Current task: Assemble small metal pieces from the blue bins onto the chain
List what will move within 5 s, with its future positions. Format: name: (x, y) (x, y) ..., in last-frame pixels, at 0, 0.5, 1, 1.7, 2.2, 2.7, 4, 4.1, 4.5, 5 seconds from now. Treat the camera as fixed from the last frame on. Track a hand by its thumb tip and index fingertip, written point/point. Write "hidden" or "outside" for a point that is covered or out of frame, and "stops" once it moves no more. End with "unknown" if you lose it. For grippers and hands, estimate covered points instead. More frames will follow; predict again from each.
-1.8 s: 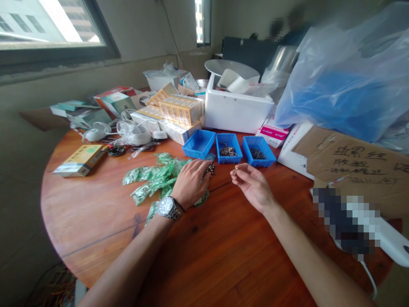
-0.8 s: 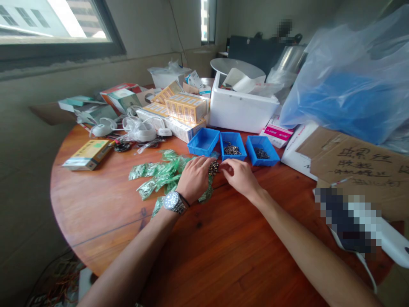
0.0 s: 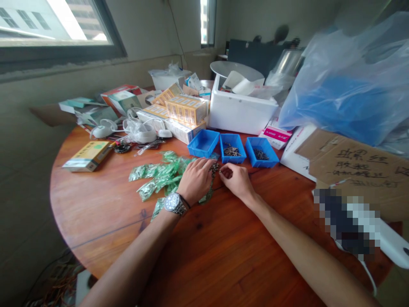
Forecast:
small metal screw: (220, 171) (236, 166) (235, 167) (226, 155) hidden hidden hidden hidden hidden hidden
small metal screw: hidden hidden hidden hidden hidden hidden hidden hidden (216, 176) (226, 181)
right hand: (220, 173)/(219, 173) (240, 167)/(239, 166) (234, 169)/(234, 167) (229, 158)/(225, 157) (219, 172)/(220, 170) (225, 170)/(224, 171) (223, 172)/(220, 171) (217, 177)/(215, 174) (217, 177)/(217, 177) (227, 183)/(226, 181)

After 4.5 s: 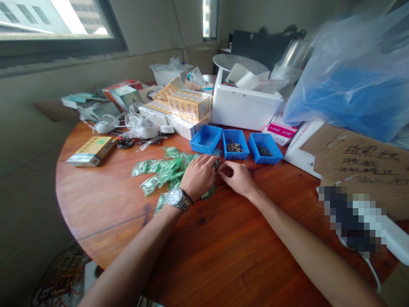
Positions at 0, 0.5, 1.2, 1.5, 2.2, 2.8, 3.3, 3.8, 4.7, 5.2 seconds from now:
small metal screw: (218, 171) (228, 176) (237, 172) (240, 156) hidden hidden hidden hidden hidden hidden
small metal screw: hidden hidden hidden hidden (216, 173) (225, 173) (238, 163) (236, 165) hidden hidden
left hand: (213, 167)/(221, 159) (214, 169)/(221, 160) (214, 168)/(221, 160) (213, 167)/(220, 159) (210, 167)/(219, 158) (213, 168)/(220, 159) (214, 169)/(221, 160) (213, 168)/(220, 159) (208, 167)/(219, 158) (203, 163)/(213, 152)
right hand: (219, 172)/(219, 173) (229, 178)/(228, 177) (239, 171)/(237, 169) (240, 157)/(239, 156) (217, 175)/(217, 173) (224, 174)/(226, 173) (240, 165)/(241, 162) (238, 164)/(238, 161) (222, 175)/(218, 173) (217, 173)/(214, 172)

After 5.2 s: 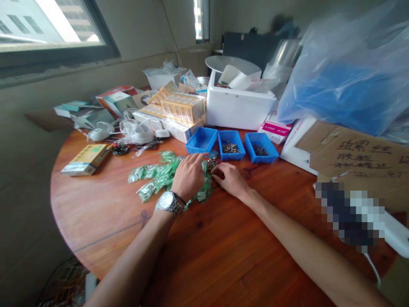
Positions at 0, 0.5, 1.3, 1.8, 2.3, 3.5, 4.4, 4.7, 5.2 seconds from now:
small metal screw: (212, 173) (230, 166) (237, 157) (230, 148) hidden hidden hidden hidden hidden
small metal screw: hidden hidden hidden hidden (215, 168) (234, 163) (227, 150) hidden hidden
right hand: (214, 176)/(212, 175) (233, 166)/(234, 164) (236, 158)/(237, 156) (232, 149)/(229, 148) (218, 170)/(215, 167) (235, 163)/(234, 160) (230, 151)/(226, 150) (216, 176)/(212, 174) (216, 176)/(217, 175)

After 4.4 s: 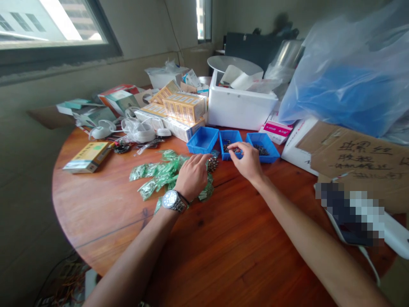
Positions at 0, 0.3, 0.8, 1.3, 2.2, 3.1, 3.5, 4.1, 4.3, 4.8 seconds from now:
small metal screw: hidden hidden (215, 173) (228, 171) (233, 160) hidden hidden hidden hidden hidden
small metal screw: hidden hidden hidden hidden hidden hidden hidden (213, 172) (212, 172) (228, 170)
right hand: (231, 151)/(227, 150) (217, 175)/(213, 173) (216, 175)/(217, 175) (229, 170)/(228, 169) (234, 160)/(232, 159) (217, 171)/(214, 169) (219, 171)/(218, 171) (213, 174)/(214, 172) (214, 173)/(214, 172) (230, 172)/(230, 169)

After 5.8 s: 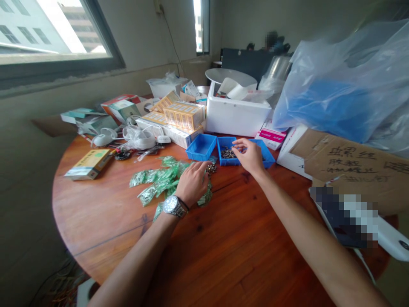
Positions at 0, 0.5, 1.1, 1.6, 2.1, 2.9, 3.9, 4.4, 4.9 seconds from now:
small metal screw: hidden (213, 172) (225, 180) (231, 175) (234, 155) hidden hidden hidden hidden
small metal screw: hidden hidden hidden hidden hidden (212, 190) (225, 172) (230, 163) hidden
right hand: (233, 149)/(233, 145) (215, 174)/(212, 172) (227, 178)/(228, 178) (232, 175)/(233, 172) (235, 156)/(235, 154) (212, 191)/(213, 189) (227, 171)/(225, 171) (229, 163)/(230, 162) (218, 185)/(215, 184)

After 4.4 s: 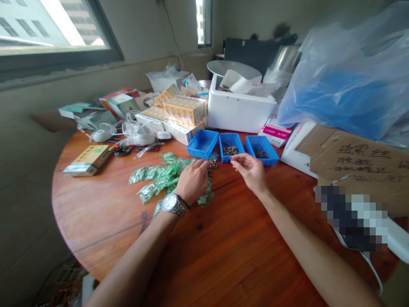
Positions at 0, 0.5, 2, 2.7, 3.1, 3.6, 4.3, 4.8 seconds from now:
small metal screw: hidden hidden (218, 178) (229, 169) (235, 149) hidden hidden hidden
small metal screw: hidden hidden hidden hidden hidden hidden (225, 174) (235, 160)
left hand: (205, 171)/(213, 165) (204, 171)/(214, 164) (202, 169)/(212, 162) (203, 169)/(212, 163) (202, 169)/(213, 163) (209, 163)/(212, 156) (207, 163)/(212, 156) (210, 163)/(215, 155)
right hand: (231, 160)/(232, 158) (219, 182)/(216, 181) (218, 181)/(220, 180) (230, 169)/(235, 169) (235, 149)/(236, 149) (212, 181)/(214, 180) (224, 172)/(226, 173) (238, 162)/(235, 160)

